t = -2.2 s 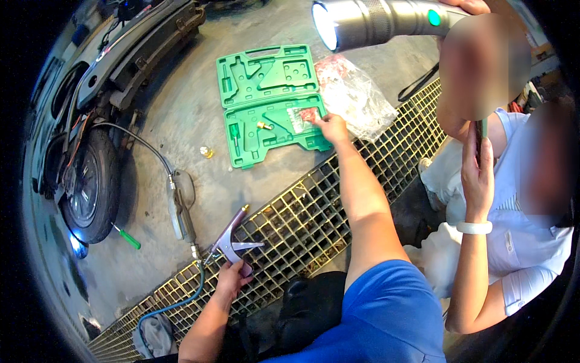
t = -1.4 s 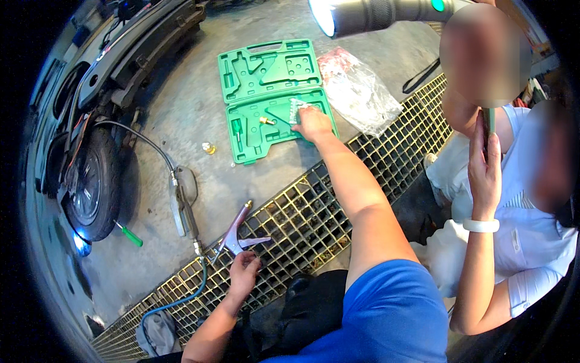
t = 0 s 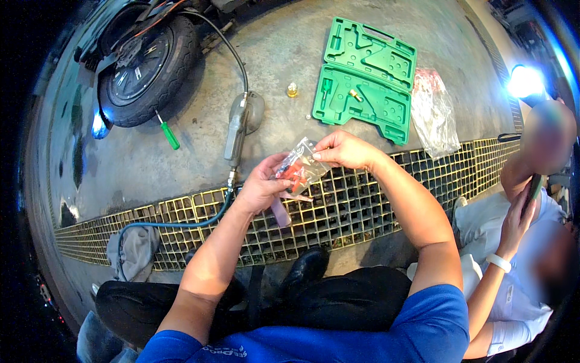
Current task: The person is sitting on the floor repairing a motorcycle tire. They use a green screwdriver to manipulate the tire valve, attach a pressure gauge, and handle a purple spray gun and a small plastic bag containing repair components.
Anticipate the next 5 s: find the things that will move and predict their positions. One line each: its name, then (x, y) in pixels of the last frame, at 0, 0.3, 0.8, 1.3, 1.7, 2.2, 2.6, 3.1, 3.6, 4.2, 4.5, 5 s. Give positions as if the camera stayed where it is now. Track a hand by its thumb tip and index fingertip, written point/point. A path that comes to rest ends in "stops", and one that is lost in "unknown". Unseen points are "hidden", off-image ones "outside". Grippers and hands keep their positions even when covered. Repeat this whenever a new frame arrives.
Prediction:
left hand: (290, 181)/(289, 154) (285, 178)/(285, 151) (274, 170)/(270, 154) (299, 164)/(298, 169) (296, 171)/(299, 175) (287, 175)/(288, 175) (295, 178)/(296, 178) (286, 162)/(295, 160) (290, 165)/(290, 154) (289, 166)/(291, 159) stops
right hand: (313, 157)/(312, 161) (312, 155)/(316, 159) (309, 158)/(311, 161) (298, 171)/(301, 171) (301, 175)/(303, 177) (313, 157)/(316, 157) (307, 173)/(303, 169) (313, 166)/(303, 155) (312, 165)/(303, 156) (306, 167)/(299, 159) (307, 166)/(299, 159) (302, 166)/(296, 162)

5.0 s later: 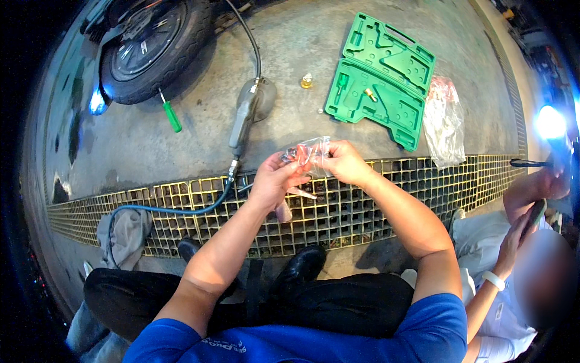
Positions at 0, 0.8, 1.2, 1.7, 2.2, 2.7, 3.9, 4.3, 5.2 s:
small clear bag of red plugs: (306, 154) (304, 154) (305, 153) (293, 146) (296, 151) (310, 155) (308, 160) stops
small red rubber plug: hidden hidden hidden (326, 136) (338, 135) stops
left hand: (294, 161)/(297, 157) (290, 155)/(296, 151) (293, 158)/(298, 148) (279, 148)/(282, 141) (285, 155)/(286, 145) (294, 156)/(294, 147) (300, 160)/(311, 156) (296, 152)/(302, 156) (302, 155)/(306, 157)
right hand: (311, 162)/(304, 157) (309, 157)/(307, 153) (312, 158)/(309, 153) (330, 142)/(330, 137) (348, 140)/(352, 132) (329, 156)/(326, 151) (311, 160)/(309, 155) stops

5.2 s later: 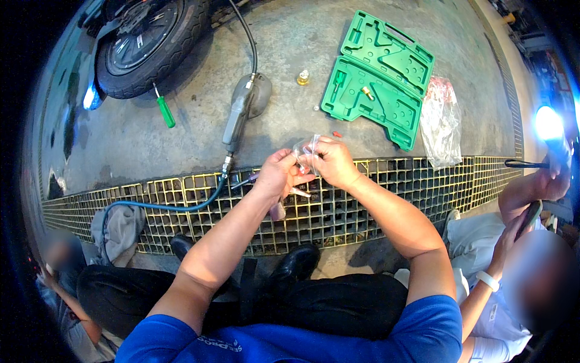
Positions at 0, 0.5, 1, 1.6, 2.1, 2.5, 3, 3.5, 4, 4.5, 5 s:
small clear bag of red plugs: (306, 157) (298, 164) (296, 165) (296, 161) (298, 162) (295, 163) (294, 165) (293, 164) (295, 164) (293, 164) (286, 157)
left hand: (297, 152)/(302, 154) (289, 164)/(298, 163) (290, 165)/(295, 166) (299, 165)/(300, 168) (288, 154)/(297, 157) (297, 162)/(299, 164) (288, 163)/(296, 162) (288, 161)/(293, 164) (290, 162)/(295, 164) (287, 162)/(292, 164) (277, 158)/(281, 159)
right hand: (305, 157)/(304, 151) (301, 171)/(300, 165) (301, 172)/(302, 165) (303, 171)/(300, 163) (302, 166)/(304, 161) (301, 168)/(305, 163) (302, 166)/(301, 161) (302, 168)/(302, 161) (301, 168)/(302, 162) (302, 167)/(303, 161) (317, 134)/(317, 131)

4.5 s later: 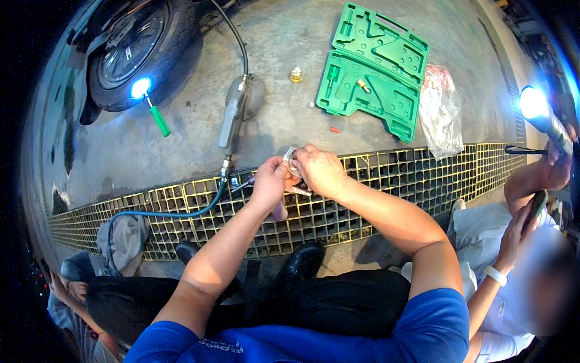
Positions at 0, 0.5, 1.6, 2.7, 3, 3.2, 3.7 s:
purple tire plug gun: (278, 210) (278, 210) (278, 210) (278, 210) (278, 210) (278, 210) (281, 185)
small clear bag of red plugs: (291, 163) (284, 157) (280, 155) (288, 177) (296, 185) (300, 185) (407, 73)
left hand: (285, 162)/(291, 163) (275, 158)/(279, 159) (280, 164)/(272, 149) (279, 173)/(276, 172) (293, 183)/(290, 181) (295, 179)/(293, 174) (267, 167)/(264, 155)
right hand: (300, 166)/(301, 159) (314, 131)/(314, 127) (294, 168)/(296, 165) (303, 182)/(306, 176) (300, 188)/(305, 182) (304, 182)/(306, 177) (403, 75)/(408, 78)

